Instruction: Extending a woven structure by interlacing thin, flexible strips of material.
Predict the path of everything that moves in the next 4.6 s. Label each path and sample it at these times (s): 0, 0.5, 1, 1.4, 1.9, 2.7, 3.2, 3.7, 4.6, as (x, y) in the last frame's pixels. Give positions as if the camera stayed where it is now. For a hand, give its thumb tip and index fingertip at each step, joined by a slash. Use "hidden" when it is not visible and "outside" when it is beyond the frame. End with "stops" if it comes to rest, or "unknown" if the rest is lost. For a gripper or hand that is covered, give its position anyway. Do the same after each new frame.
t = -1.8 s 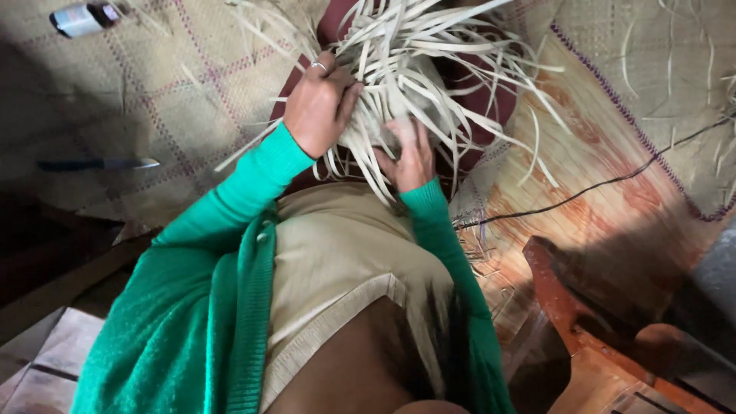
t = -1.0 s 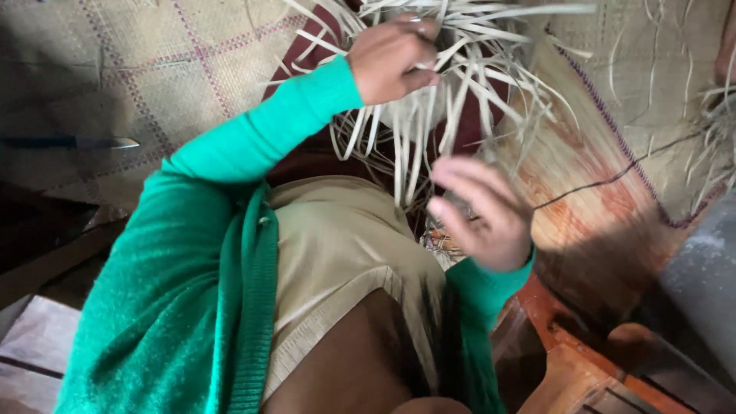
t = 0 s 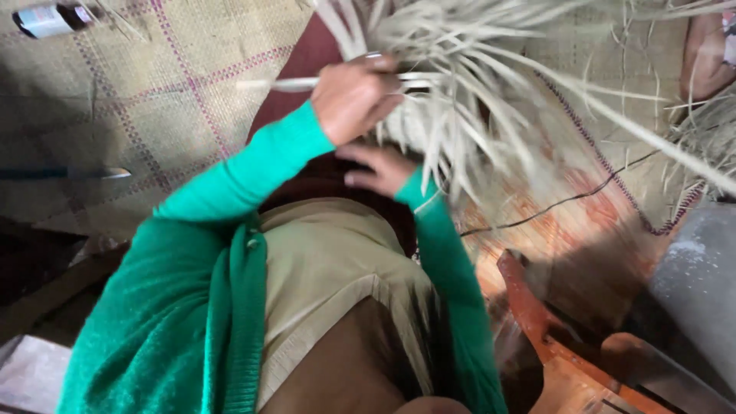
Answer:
partly woven pale basket with loose strips: (437, 86) (398, 86) (409, 89) (415, 88) (410, 96) (416, 94) (439, 76) (435, 77) (414, 89)
left hand: (403, 97)/(384, 96) (363, 107)/(362, 109) (371, 110)/(378, 114) (377, 103)/(381, 107) (375, 108)/(377, 111) (393, 107)/(393, 112) (387, 102)/(376, 104) (393, 111)/(385, 111) (396, 99)/(391, 100)
right hand: (348, 177)/(340, 149) (393, 168)/(413, 149) (411, 193)/(397, 184) (406, 92)/(400, 99) (371, 136)/(365, 131) (405, 123)/(399, 127) (438, 121)/(435, 119) (422, 101)/(422, 107) (394, 123)/(398, 117)

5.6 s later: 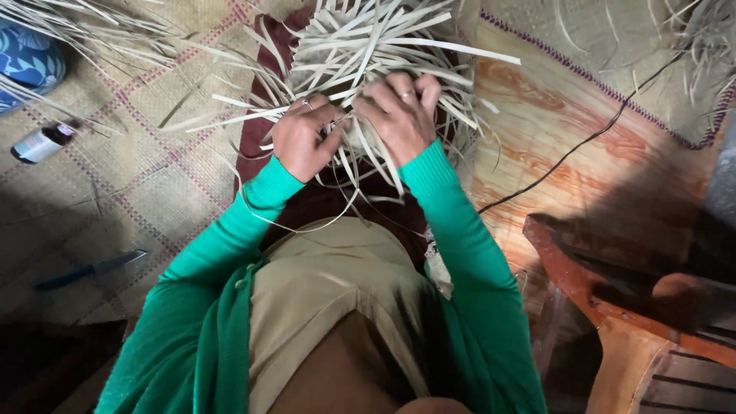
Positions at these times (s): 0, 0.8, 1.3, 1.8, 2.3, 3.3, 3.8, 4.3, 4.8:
partly woven pale basket with loose strips: (357, 92) (357, 99) (360, 98) (361, 94) (364, 93) (363, 89) (362, 94) (359, 96) (337, 99)
left hand: (342, 122)/(342, 124) (341, 112)/(333, 116) (346, 109)/(335, 120) (351, 110)/(346, 115) (356, 114)/(344, 115) (355, 117)/(352, 111) (354, 124)/(341, 128) (353, 96)/(333, 114) (337, 87)/(331, 105)
right hand: (360, 114)/(359, 103) (362, 142)/(356, 134) (351, 139)/(363, 137) (381, 139)/(370, 133) (353, 137)/(369, 137) (380, 143)/(382, 133) (383, 76)/(363, 73) (393, 76)/(388, 80) outside

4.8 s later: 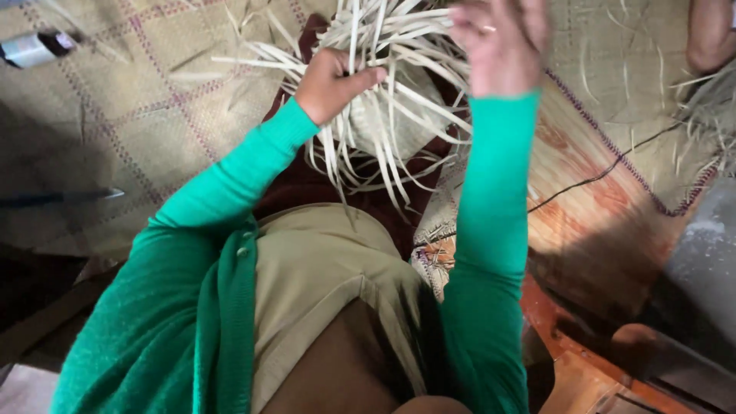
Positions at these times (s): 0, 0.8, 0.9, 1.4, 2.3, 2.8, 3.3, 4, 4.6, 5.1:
partly woven pale basket with loose strips: (382, 86) (378, 75) (375, 79) (366, 79) (366, 85) (369, 88) (374, 86) (362, 94) (367, 91) (358, 99)
left hand: (385, 74)/(374, 91) (388, 83)/(375, 94) (372, 96)/(363, 95) (324, 87)/(345, 71) (329, 87)/(335, 69) (333, 98)/(332, 91) (350, 103)/(349, 102) (346, 109)/(338, 111) (343, 92)/(341, 98) (336, 127)/(339, 116)
right hand: outside (333, 149)/(331, 158) (296, 186)/(303, 167) (374, 100)/(366, 78) (367, 93)/(373, 89) (379, 103)/(384, 91) (389, 109)/(395, 97) (370, 118)/(371, 104) (379, 140)/(379, 134) (354, 108)/(349, 98)

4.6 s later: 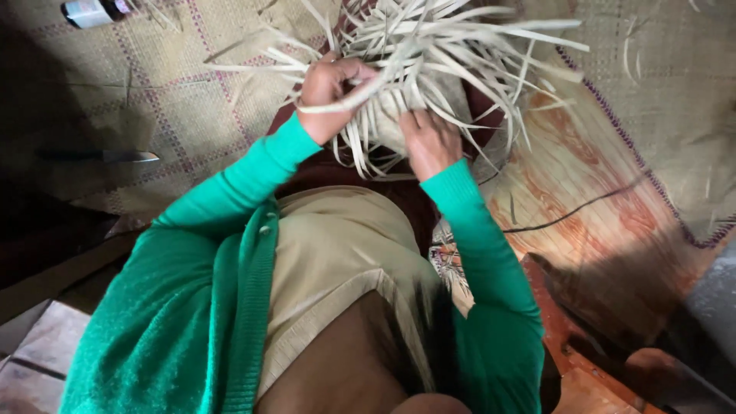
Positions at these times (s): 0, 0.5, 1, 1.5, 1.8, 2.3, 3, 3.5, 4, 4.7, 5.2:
partly woven pale basket with loose strips: (403, 83) (394, 89) (392, 90) (405, 109) (428, 104) (449, 123) (437, 107) (437, 109) (420, 109) stops
left hand: (380, 81)/(376, 87) (367, 116)/(372, 105) (355, 108)/(361, 112) (356, 118)/(361, 118) (361, 123)/(356, 99) (409, 136)/(389, 136) (401, 128)/(384, 130) (389, 120)/(379, 121) (394, 117)/(380, 118) (403, 127)/(382, 123) (406, 124)/(385, 128)
right hand: (407, 134)/(408, 128) (389, 97)/(386, 87) (379, 123)/(373, 131) (371, 147)/(365, 143) (405, 127)/(408, 123) (410, 130)/(398, 133) (394, 115)/(402, 101) (380, 150)/(389, 153) (390, 136)/(399, 126) (418, 122)/(409, 117) (413, 112)/(423, 106)

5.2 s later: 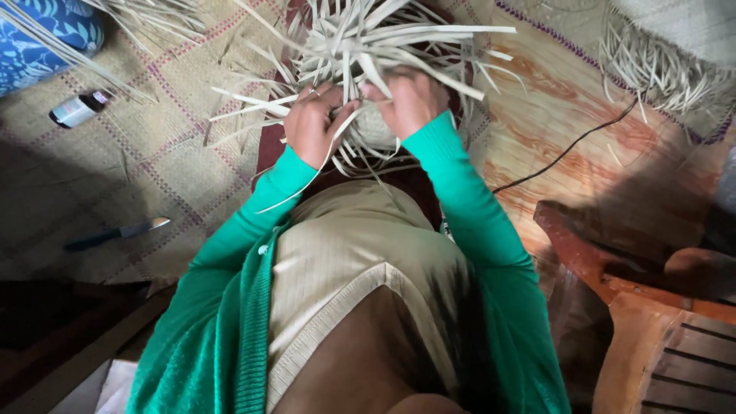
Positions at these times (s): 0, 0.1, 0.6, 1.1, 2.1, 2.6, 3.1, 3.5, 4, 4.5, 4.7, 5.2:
partly woven pale basket with loose strips: (366, 83) (367, 84) (369, 76) (372, 78) (389, 75) (380, 67) (375, 74) (381, 85) (371, 82) (371, 75) (357, 84) (361, 86)
left hand: (357, 99)/(342, 110) (356, 98)/(342, 108) (355, 109)/(352, 101) (351, 109)/(340, 114) (365, 102)/(353, 102) (356, 85)/(339, 105) (366, 90)/(358, 94) (369, 91)/(367, 90) (372, 94)/(363, 98) (358, 102)/(342, 104) (350, 90)/(349, 87) (224, 64)/(256, 78)
right hand: (365, 89)/(373, 82) (380, 91)/(387, 84) (356, 84)/(364, 84) (340, 148)/(348, 148) (385, 81)/(385, 94) (466, 60)/outside (372, 104)/(382, 89) (409, 66)/(412, 71) (388, 105)/(394, 94) (355, 102)/(344, 91) (378, 84)/(351, 65) (379, 75)/(377, 59)

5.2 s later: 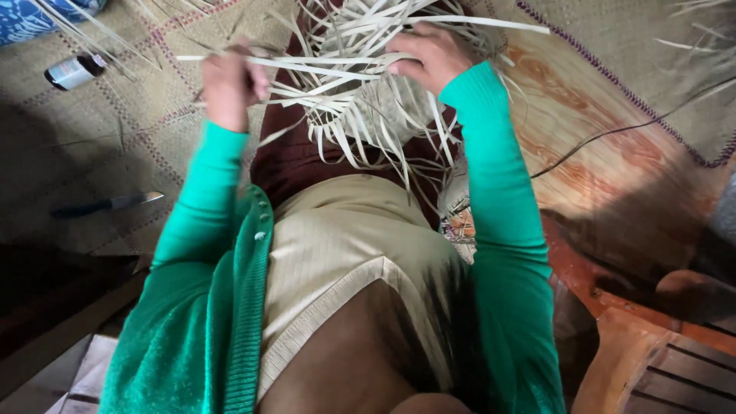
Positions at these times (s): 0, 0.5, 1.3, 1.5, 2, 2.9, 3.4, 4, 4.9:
left hand: (233, 43)/(265, 60) (354, 99)/(350, 77) (339, 100)/(346, 97) (342, 100)/(347, 98) (346, 107)/(338, 102) (344, 105)/(337, 106) (349, 101)/(346, 98) (356, 108)/(350, 109) (350, 116)/(349, 103)
right hand: (393, 68)/(393, 51) (390, 74)/(387, 60) (391, 93)/(387, 63) (392, 94)/(385, 58) (390, 100)/(404, 74) (390, 88)/(387, 67) (392, 97)/(386, 68) (400, 92)/(381, 77) (386, 103)/(393, 78)

